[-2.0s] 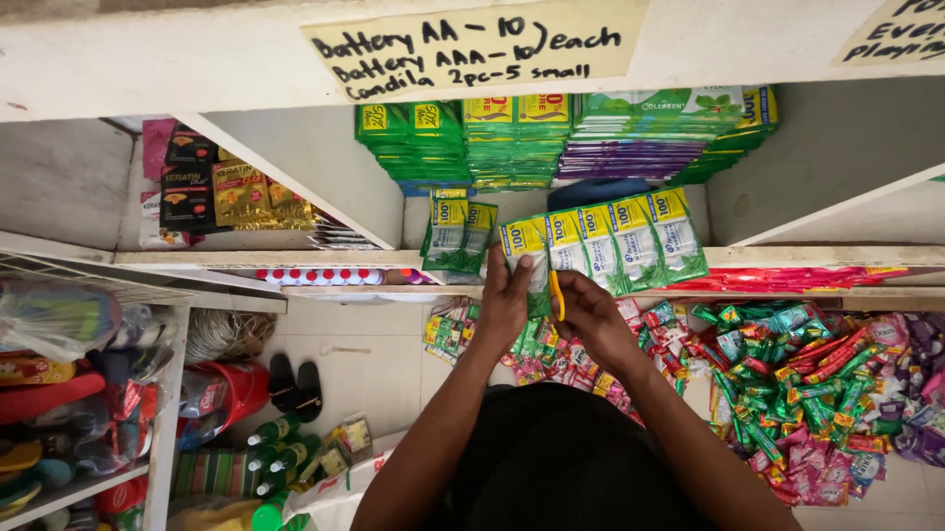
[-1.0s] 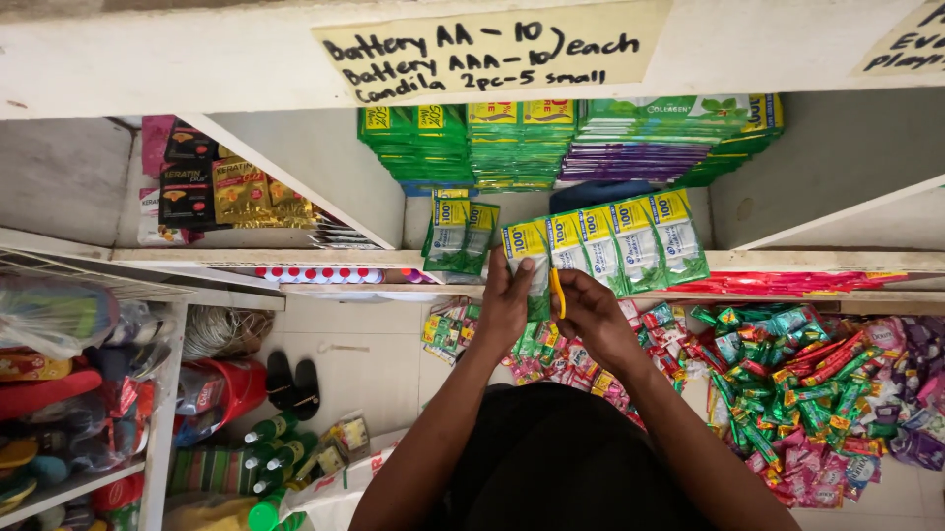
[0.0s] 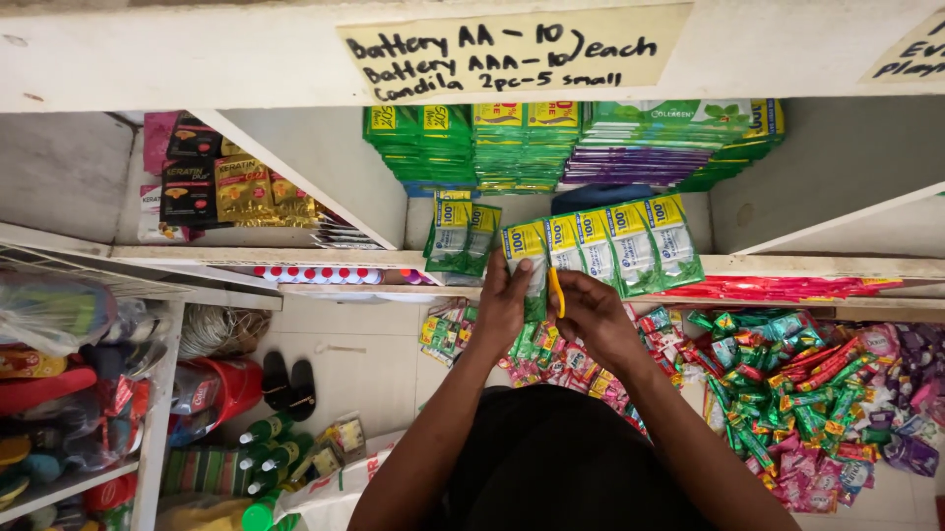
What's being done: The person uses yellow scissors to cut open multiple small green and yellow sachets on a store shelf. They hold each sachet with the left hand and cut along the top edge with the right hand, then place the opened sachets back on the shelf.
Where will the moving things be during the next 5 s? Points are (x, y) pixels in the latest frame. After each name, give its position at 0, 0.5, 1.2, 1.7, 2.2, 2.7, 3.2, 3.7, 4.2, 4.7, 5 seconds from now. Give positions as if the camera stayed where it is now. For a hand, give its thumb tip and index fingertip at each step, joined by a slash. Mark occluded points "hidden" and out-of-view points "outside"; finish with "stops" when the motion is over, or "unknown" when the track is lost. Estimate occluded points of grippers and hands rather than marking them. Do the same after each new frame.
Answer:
yellow-handled scissors: (557, 289) (558, 284) (557, 279) (555, 276) (557, 276) (555, 276) (554, 274) (555, 269) (553, 261) (556, 256) (557, 246)
single green and yellow sachet: (527, 263) (526, 263) (528, 264) (528, 264) (530, 263) (529, 262) (529, 262) (531, 262) (530, 254) (479, 247) (480, 233)
left hand: (528, 258)/(523, 246) (530, 261)/(528, 251) (528, 266)/(528, 233) (530, 268)/(528, 233) (531, 267)/(529, 232) (529, 268)/(528, 231) (530, 266)/(530, 230) (531, 268)/(530, 232) (531, 256)/(531, 224) (484, 239)/(468, 198) (476, 233)/(469, 200)
right hand: (557, 301)/(548, 281) (558, 296)/(546, 278) (559, 291)/(546, 274) (556, 287)/(543, 270) (557, 286)/(543, 271) (556, 292)/(545, 270) (554, 296)/(544, 267) (557, 291)/(545, 265) (555, 278)/(542, 255) (562, 273)/(548, 255) (566, 260)/(552, 247)

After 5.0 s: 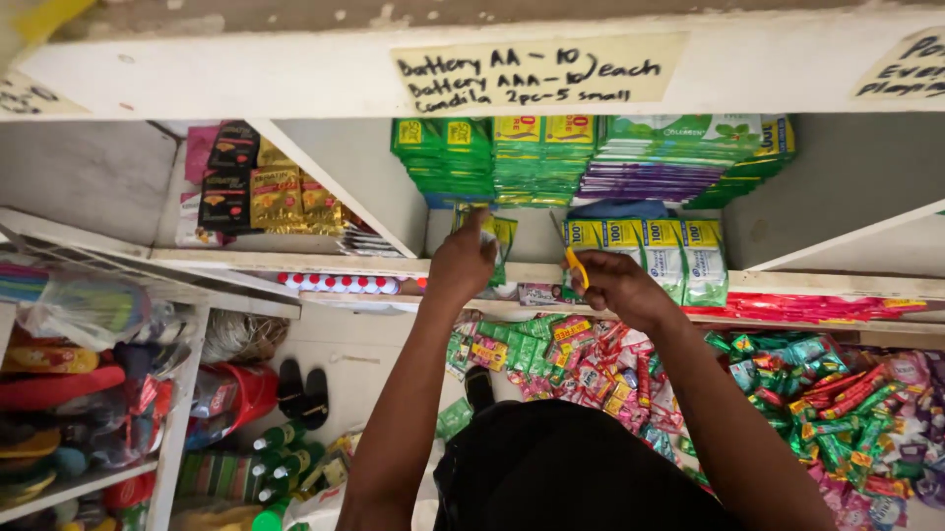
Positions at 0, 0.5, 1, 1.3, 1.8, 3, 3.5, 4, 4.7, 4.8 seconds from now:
yellow-handled scissors: (573, 261) (579, 264) (584, 266) (587, 266) (617, 289) (603, 376) stops
strip of green and yellow sachets: (648, 258) (648, 258) (648, 258) (648, 258) (654, 262) (634, 277) stops
left hand: (494, 246)/(488, 214) (659, 305)/(661, 318) (680, 517)/(721, 511) (583, 334)/(563, 321) (588, 287)/(583, 303) (582, 305)/(567, 299) stops
right hand: (581, 275)/(567, 262) (581, 279)/(569, 267) (590, 277)/(577, 263) (595, 283)/(580, 264) (622, 300)/(606, 276) (606, 390)/(588, 370) (608, 384)/(591, 361) stops

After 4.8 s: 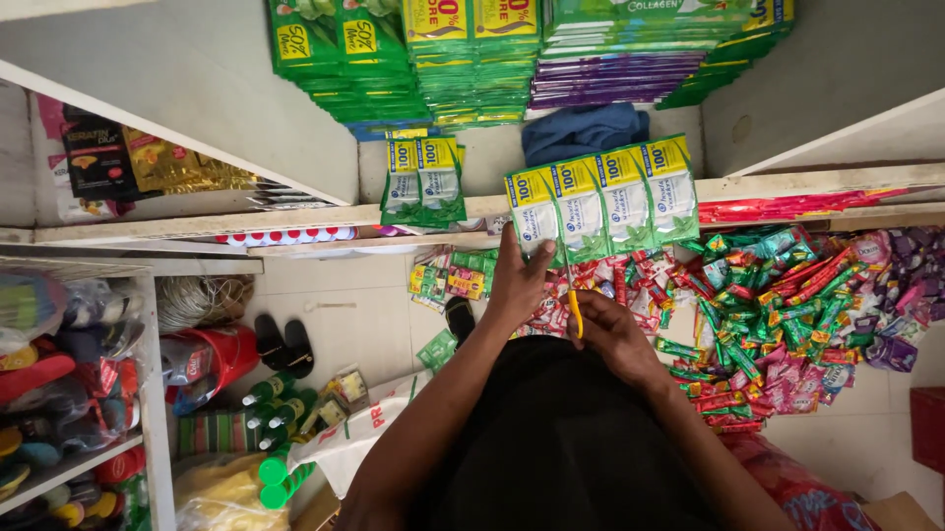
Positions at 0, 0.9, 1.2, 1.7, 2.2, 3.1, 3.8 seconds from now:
right hand: (576, 324)/(562, 301) (578, 316)/(573, 292) (577, 316)/(582, 300) (577, 312)/(586, 298) (578, 309)/(587, 298) stops

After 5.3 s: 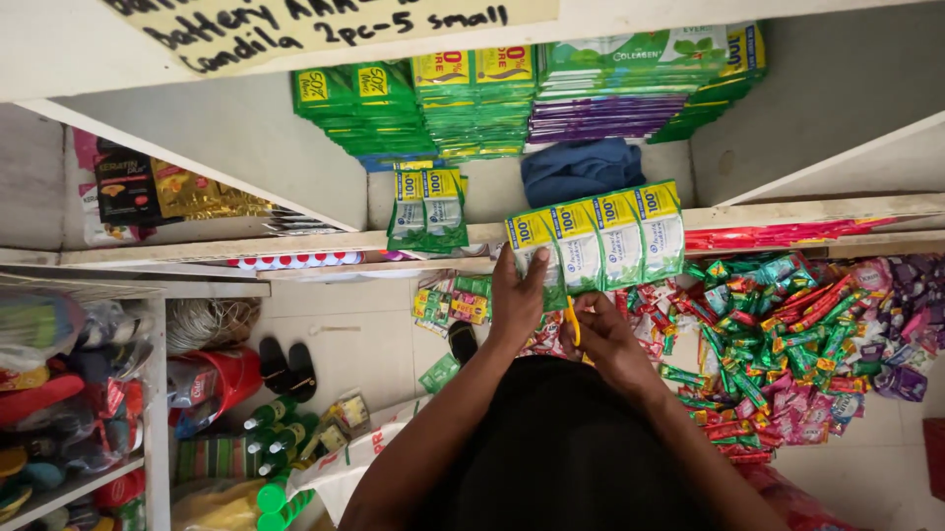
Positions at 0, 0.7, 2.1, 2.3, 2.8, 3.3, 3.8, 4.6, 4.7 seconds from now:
yellow-handled scissors: (573, 317) (571, 315) (572, 312) (572, 312) (572, 307) (573, 304) (572, 304) (570, 271) (572, 267)
strip of green and yellow sachets: (596, 240) (595, 240) (594, 243) (594, 244) (596, 242) (597, 239) (598, 239) (601, 223) (606, 220)
right hand: (572, 326)/(575, 310) (573, 323)/(561, 294) (573, 325)/(557, 299) (572, 326)/(557, 298) (576, 324)/(562, 295) (575, 315)/(560, 288) (573, 318)/(559, 291) (579, 288)/(561, 266) (580, 283)/(562, 263)

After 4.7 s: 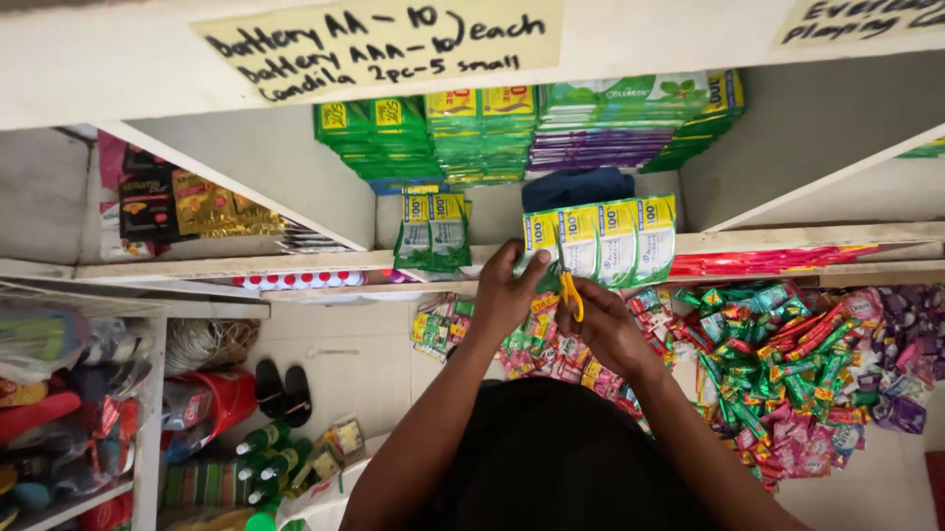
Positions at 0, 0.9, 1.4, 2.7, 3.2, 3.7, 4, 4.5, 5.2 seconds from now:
yellow-handled scissors: (569, 286) (573, 278) (570, 275) (569, 269) (568, 269) (568, 268) (566, 263) stops
left hand: (550, 255)/(536, 263) (551, 212)/(547, 246) (535, 213)/(545, 207) (527, 214)/(535, 200) (537, 221)/(528, 194) (534, 212)/(530, 193) stops
right hand: (576, 301)/(559, 282) (574, 290)/(561, 269) (569, 286)/(558, 265) (569, 278)/(560, 258) (568, 280)/(561, 259) (571, 277)/(561, 260) (569, 270)/(561, 258) (567, 272)/(570, 259) (566, 268)/(569, 254)

